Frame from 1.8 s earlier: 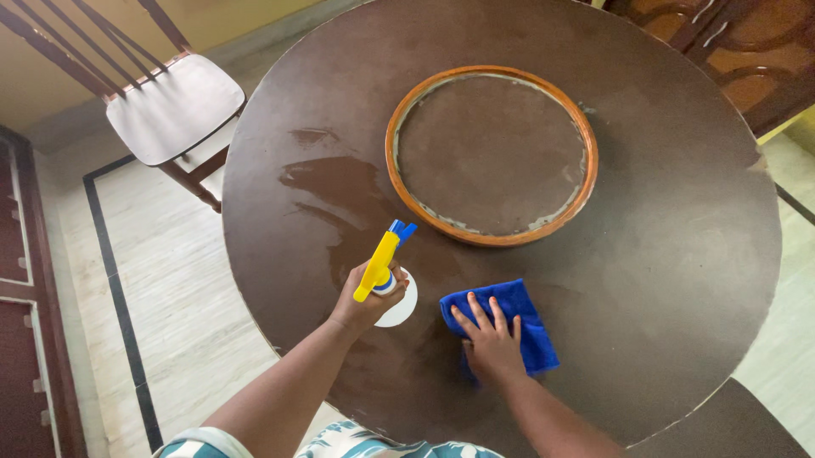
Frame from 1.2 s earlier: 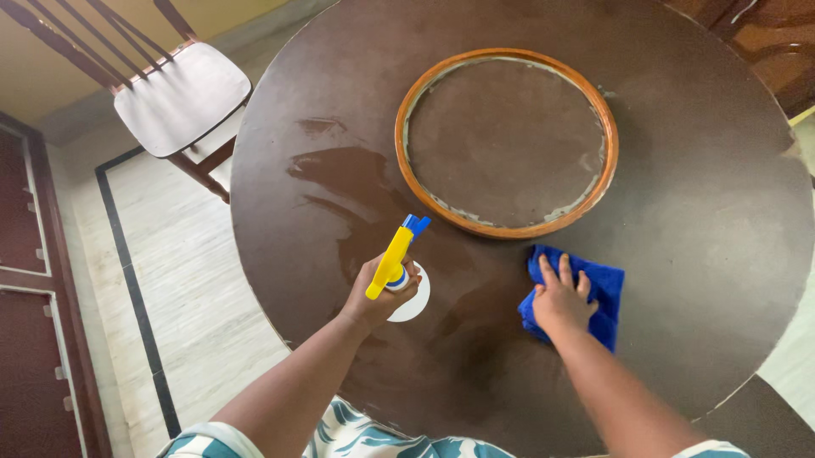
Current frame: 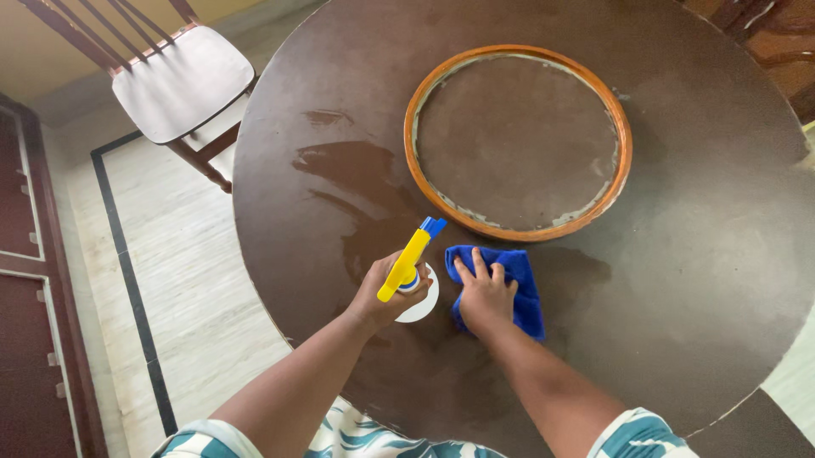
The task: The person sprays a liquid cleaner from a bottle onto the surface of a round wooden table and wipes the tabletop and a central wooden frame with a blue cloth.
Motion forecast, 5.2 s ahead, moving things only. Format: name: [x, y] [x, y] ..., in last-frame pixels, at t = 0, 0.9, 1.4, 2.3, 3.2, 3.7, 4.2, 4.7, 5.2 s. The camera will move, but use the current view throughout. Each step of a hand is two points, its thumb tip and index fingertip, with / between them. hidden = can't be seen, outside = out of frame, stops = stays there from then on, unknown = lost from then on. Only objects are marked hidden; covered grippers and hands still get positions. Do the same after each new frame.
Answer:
white spray bottle with yellow and blue trigger: [409, 280] [407, 277] [409, 275] [396, 322] [399, 337] [411, 336] stops
blue cloth: [495, 293] [581, 281] [556, 326] [561, 363] [542, 384] [602, 412] [549, 437] [542, 451] outside
left hand: [429, 287]/[422, 275] [429, 284]/[422, 273] [430, 284]/[423, 272] [420, 330]/[413, 317] [422, 345]/[415, 330] [431, 349]/[427, 331] [433, 354]/[429, 334] stops
right hand: [470, 289]/[459, 261] [557, 275]/[552, 247] [525, 325]/[519, 290] [530, 375]/[513, 340] [516, 405]/[492, 374] [566, 409]/[560, 370] outside/[501, 412] [532, 456]/[509, 411] outside/[573, 423]

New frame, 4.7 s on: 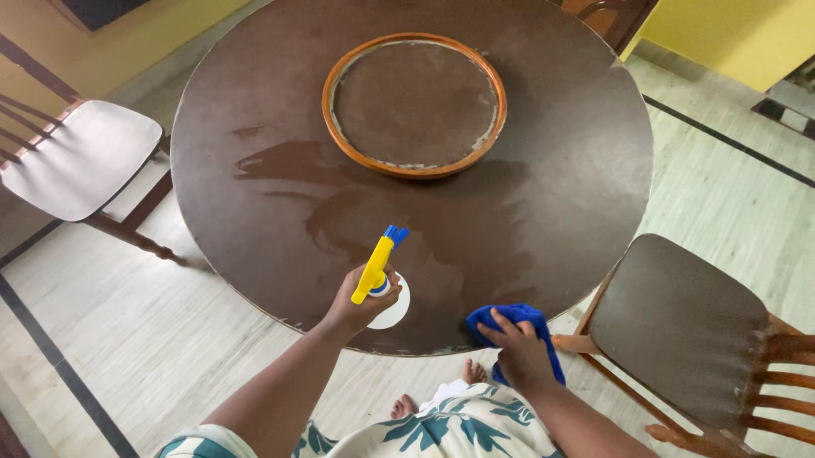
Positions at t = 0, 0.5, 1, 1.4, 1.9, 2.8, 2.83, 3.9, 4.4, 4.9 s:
white spray bottle with yellow and blue trigger: [379, 285] [377, 286] [389, 284] [398, 290] [405, 292] [404, 298] [404, 298] [404, 306] [396, 310] [397, 307]
blue cloth: [516, 343] [568, 333] [550, 335] [584, 313] [601, 318] [602, 288] [594, 289] [531, 294] [585, 248] [522, 295]
left hand: [401, 292]/[394, 281] [398, 293]/[392, 281] [411, 290]/[402, 279] [419, 293]/[410, 283] [428, 295]/[417, 284] [426, 299]/[415, 289] [426, 299]/[415, 288] [428, 303]/[415, 295] [419, 306]/[407, 297] [421, 304]/[409, 297]
right hand: [510, 351]/[481, 325] [554, 340]/[533, 314] [542, 349]/[511, 324] [566, 329]/[548, 290] [580, 334]/[562, 311] [595, 293]/[563, 275] [585, 296]/[553, 279] [525, 318]/[490, 306] [568, 256]/[546, 232] [518, 317]/[484, 310]

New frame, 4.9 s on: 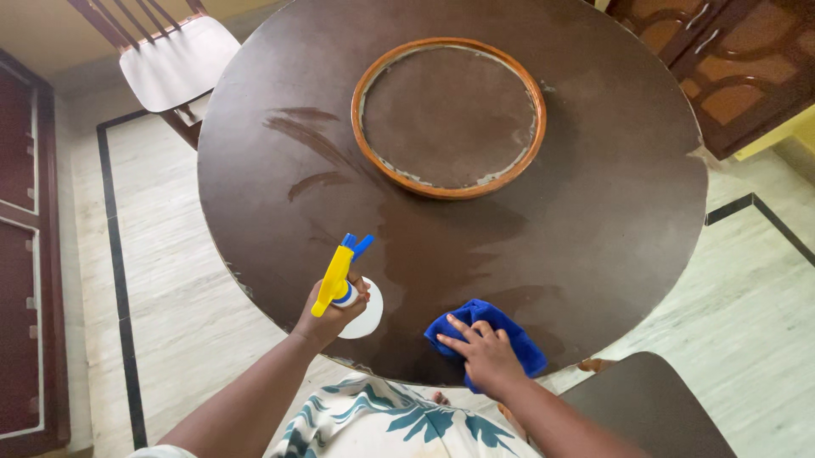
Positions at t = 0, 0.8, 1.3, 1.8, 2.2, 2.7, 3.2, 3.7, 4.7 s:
white spray bottle with yellow and blue trigger: [346, 294] [348, 299] [347, 295] [351, 291] [340, 293] [356, 289] [340, 303] [338, 312] [328, 311]
blue cloth: [485, 341] [463, 337] [531, 324] [455, 330] [546, 324] [482, 322] [563, 284] [505, 289] [516, 270]
left hand: [370, 302]/[362, 290] [366, 311]/[362, 298] [361, 307]/[359, 294] [363, 303]/[361, 291] [357, 304]/[353, 291] [378, 298]/[371, 286] [364, 304]/[354, 294] [362, 311]/[352, 300] [353, 307]/[344, 301]
right hand: [471, 360]/[441, 338] [445, 355]/[419, 331] [511, 323]/[506, 290] [442, 343]/[416, 322] [532, 325]/[521, 293] [472, 336]/[439, 320] [547, 286]/[535, 257] [490, 304]/[463, 283] [502, 280]/[478, 260]

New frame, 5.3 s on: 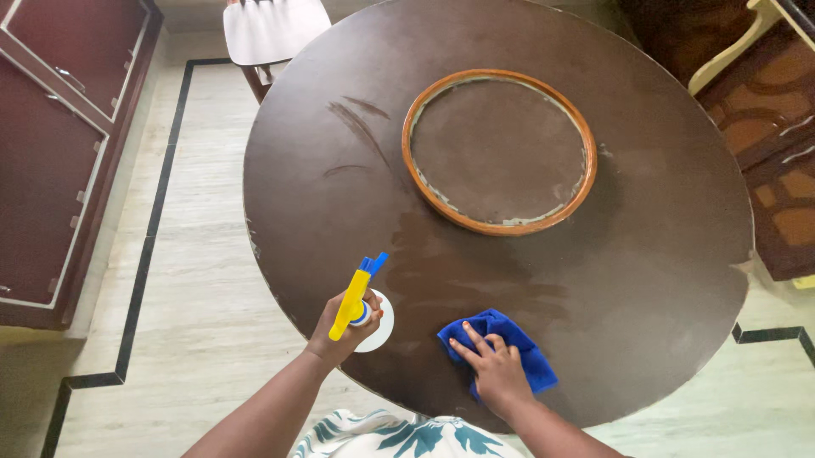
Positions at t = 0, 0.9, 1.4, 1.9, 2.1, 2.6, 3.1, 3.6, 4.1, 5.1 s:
white spray bottle with yellow and blue trigger: [360, 312] [361, 317] [361, 318] [363, 317] [361, 317] [354, 323] [377, 348] [412, 358] [437, 355] [473, 321]
blue cloth: [497, 352] [496, 376] [533, 391] [517, 412] [546, 413] [493, 408] [588, 409] [540, 391] [624, 349] [628, 352]
left hand: [382, 318]/[376, 309] [381, 329]/[374, 317] [381, 331]/[374, 319] [379, 328]/[375, 318] [380, 328]/[374, 318] [375, 332]/[371, 323] [398, 351]/[390, 343] [436, 360]/[428, 351] [458, 355]/[434, 302] [504, 313]/[505, 291]
right hand: [479, 369]/[452, 337] [476, 391]/[454, 359] [509, 386]/[504, 349] [506, 413]/[491, 376] [530, 410]/[526, 373] [479, 419]/[456, 386] [572, 407]/[557, 374] [532, 407]/[497, 383] [606, 351]/[587, 323] [607, 356]/[589, 326]

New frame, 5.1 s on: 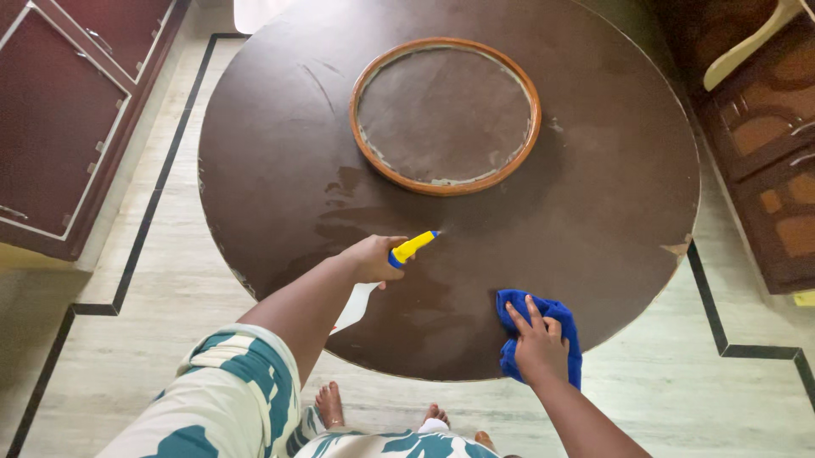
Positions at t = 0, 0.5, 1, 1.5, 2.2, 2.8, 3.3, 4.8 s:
white spray bottle with yellow and blue trigger: [372, 280] [341, 256] [318, 264] [320, 264] [378, 336] [349, 295] [324, 272] [301, 274]
blue cloth: [540, 335] [537, 334] [468, 353] [544, 335] [560, 342] [557, 344] [472, 356] [575, 332]
left hand: [401, 276]/[411, 256] [367, 244]/[363, 198] [333, 263]/[333, 261] [337, 260]/[305, 208] [402, 342]/[424, 301] [373, 278]/[381, 231] [339, 265]/[331, 257] [313, 270]/[309, 259]
right hand: [520, 336]/[507, 306] [521, 336]/[506, 305] [458, 372]/[424, 347] [529, 341]/[505, 311] [547, 345]/[522, 316] [540, 345]/[520, 314] [464, 375]/[428, 357] [562, 335]/[540, 306]

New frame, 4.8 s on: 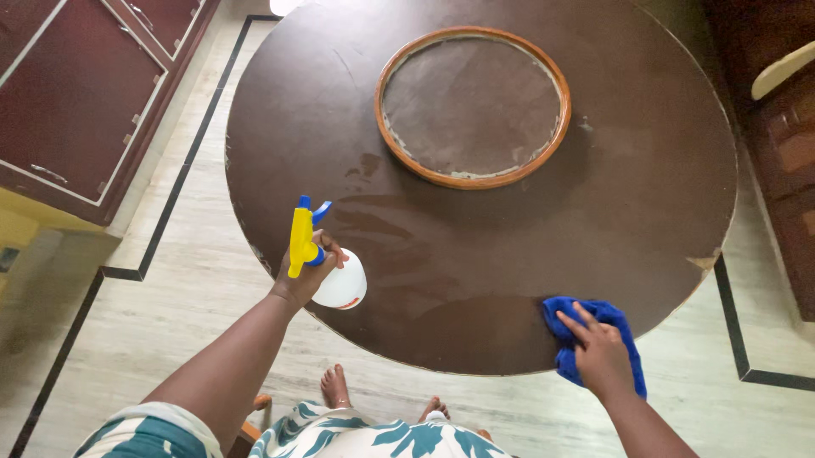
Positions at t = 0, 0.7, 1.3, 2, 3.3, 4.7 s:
white spray bottle with yellow and blue trigger: [322, 261] [324, 264] [321, 265] [323, 268] [320, 265] [314, 283]
blue cloth: [595, 343] [448, 328] [545, 306] [541, 346] [564, 356] [446, 291]
left hand: [335, 258]/[331, 247] [337, 264]/[333, 252] [337, 267]/[333, 261] [336, 271]/[336, 268] [336, 270]/[335, 257] [332, 282]/[326, 272]
right hand: [581, 345]/[560, 313] [441, 353]/[408, 327] [527, 307]/[519, 275] [527, 345]/[519, 309] [555, 347]/[560, 316] [437, 301]/[408, 284]

